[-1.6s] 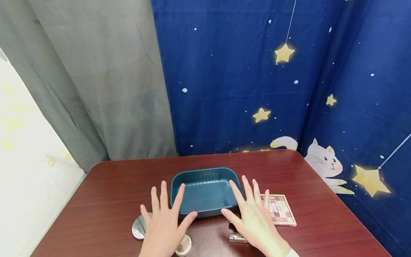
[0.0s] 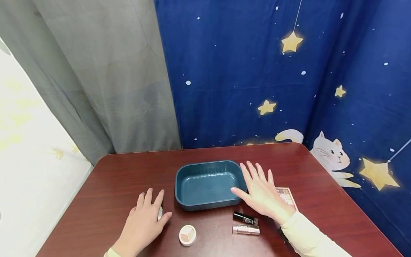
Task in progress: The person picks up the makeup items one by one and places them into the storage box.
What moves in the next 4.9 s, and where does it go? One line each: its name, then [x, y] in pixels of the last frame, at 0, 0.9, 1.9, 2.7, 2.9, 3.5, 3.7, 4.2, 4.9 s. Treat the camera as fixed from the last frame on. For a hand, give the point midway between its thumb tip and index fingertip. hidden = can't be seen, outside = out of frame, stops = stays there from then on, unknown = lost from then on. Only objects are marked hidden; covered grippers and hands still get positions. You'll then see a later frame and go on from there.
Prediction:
round compact mirror: [156, 216] [155, 214] [166, 186] [186, 176] [190, 178] [193, 183] [193, 184] stops
left hand: [163, 204] [157, 215] [167, 185] [189, 177] [193, 180] [193, 187] [193, 188] [193, 192] [198, 189]

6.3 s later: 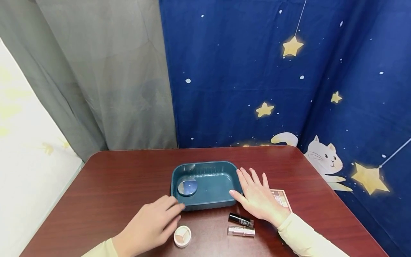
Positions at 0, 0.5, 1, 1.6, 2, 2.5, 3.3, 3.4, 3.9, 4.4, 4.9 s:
small white concealer pot: [182, 236] [182, 236] [183, 236] [185, 232] [189, 226] [193, 203] [202, 188] [202, 188] [203, 191] stops
left hand: [178, 214] [184, 242] [183, 245] [184, 239] [189, 232] [193, 207] [203, 190] [203, 191] [204, 193] stops

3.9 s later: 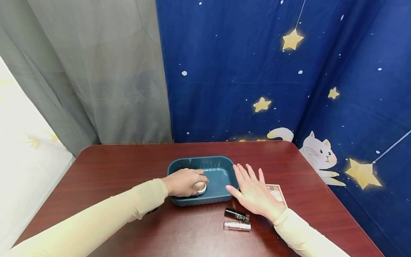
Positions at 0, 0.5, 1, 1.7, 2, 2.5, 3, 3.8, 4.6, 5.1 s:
left hand: [200, 189] [199, 191] [198, 190] [189, 175] [180, 176] unknown

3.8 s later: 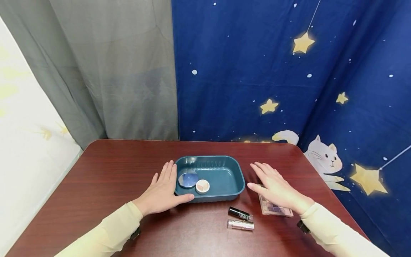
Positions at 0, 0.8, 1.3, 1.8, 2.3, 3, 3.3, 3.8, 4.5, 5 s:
square eyeshadow palette: [274, 200] [274, 200] [274, 199] [273, 194] [271, 180] [253, 163] [243, 161] [232, 162] [223, 168] [222, 173]
right hand: [247, 175] [261, 202] [261, 201] [259, 195] [258, 182] [240, 166] [230, 163] [219, 164] [211, 171] [211, 176]

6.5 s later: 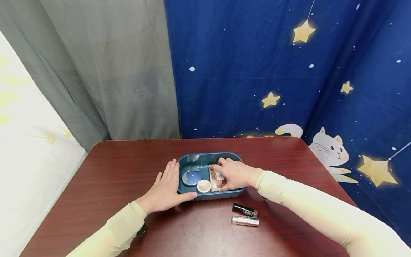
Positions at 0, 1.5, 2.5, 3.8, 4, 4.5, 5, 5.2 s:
black lipstick tube: [245, 210] [245, 210] [244, 210] [229, 188] [219, 182] [201, 184] [192, 188] [191, 188]
right hand: [211, 180] [229, 171] [241, 205] [224, 193] [215, 187] [196, 187] [188, 190] [187, 190]

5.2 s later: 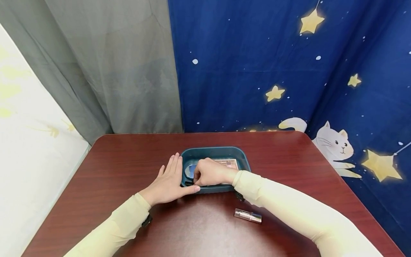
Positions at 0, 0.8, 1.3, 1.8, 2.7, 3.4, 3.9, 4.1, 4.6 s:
silver lipstick tube: [248, 216] [248, 216] [248, 216] [248, 216] [248, 216] [247, 213] [246, 214] [243, 209] [228, 182]
right hand: [191, 186] [189, 184] [189, 176] [197, 172] [225, 192] [238, 214] [237, 215] [234, 212] [217, 185]

